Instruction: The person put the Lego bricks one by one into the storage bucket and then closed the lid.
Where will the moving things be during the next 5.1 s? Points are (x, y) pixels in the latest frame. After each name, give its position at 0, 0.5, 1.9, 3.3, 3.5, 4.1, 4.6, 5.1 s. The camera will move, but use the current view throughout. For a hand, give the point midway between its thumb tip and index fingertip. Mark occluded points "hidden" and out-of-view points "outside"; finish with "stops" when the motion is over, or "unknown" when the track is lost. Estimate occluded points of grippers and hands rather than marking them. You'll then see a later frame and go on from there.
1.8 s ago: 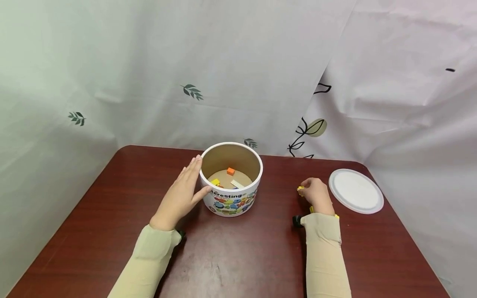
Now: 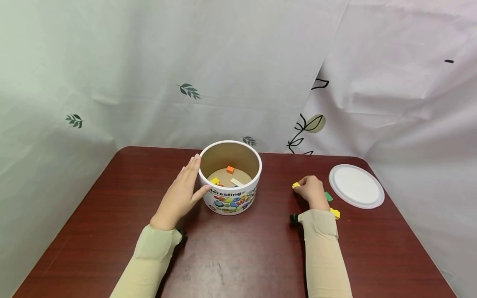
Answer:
yellow Lego brick: (296, 185) (292, 177) (274, 163) (224, 179) stops
right hand: (296, 189) (291, 180) (274, 161) (239, 151) (249, 150) (290, 161) (305, 172) (306, 184)

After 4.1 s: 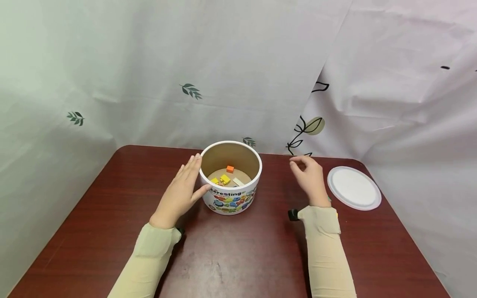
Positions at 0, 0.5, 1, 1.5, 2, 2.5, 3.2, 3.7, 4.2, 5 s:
small red Lego brick: (305, 184) (305, 184) (304, 183) (302, 184) (301, 182) (302, 173) (294, 163) (278, 160) (253, 155) hidden
right hand: (289, 162) (304, 173) (304, 185) (302, 187) (301, 182) (302, 173) (293, 162) (276, 160) (251, 156) (262, 159)

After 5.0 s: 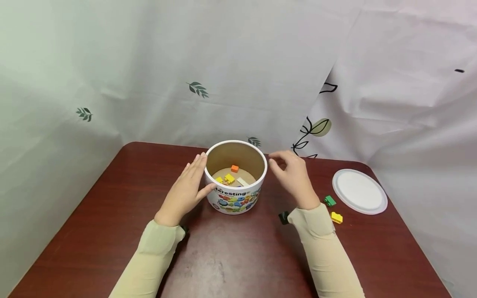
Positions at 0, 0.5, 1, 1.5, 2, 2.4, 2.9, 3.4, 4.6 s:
yellow Lego brick: (318, 210) (318, 210) (318, 210) (318, 211) (316, 211) (313, 213) (312, 210) (303, 196) (276, 162)
right hand: (268, 159) (294, 177) (310, 207) (315, 215) (314, 216) (313, 216) (310, 215) (302, 200) (274, 165)

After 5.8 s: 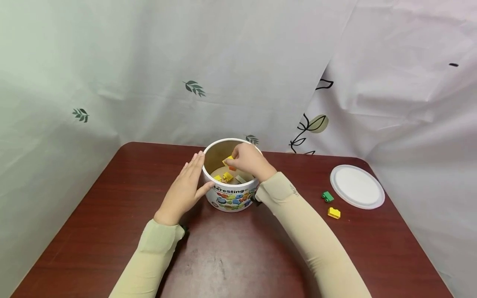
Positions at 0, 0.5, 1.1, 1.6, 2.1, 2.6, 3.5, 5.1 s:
yellow Lego brick: (228, 161) (223, 176) stops
yellow Lego brick: (334, 213) (334, 213) (334, 213) (334, 213) (334, 213) (334, 213) (332, 212) (319, 213)
right hand: (226, 162) (228, 152) (262, 167) (288, 189) (313, 202) (328, 216) (332, 216) (322, 216)

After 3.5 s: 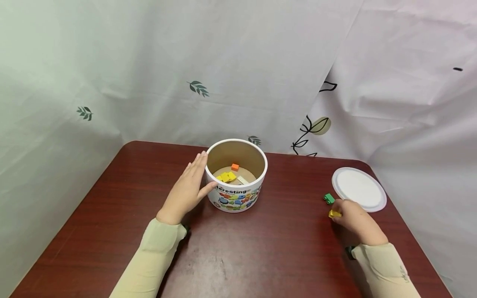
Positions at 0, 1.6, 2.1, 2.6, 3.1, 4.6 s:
yellow Lego brick: (335, 214) (322, 215) (311, 204) (304, 191) (293, 178) hidden
right hand: (334, 218) (324, 218) (312, 208) (304, 194) (293, 181) unknown

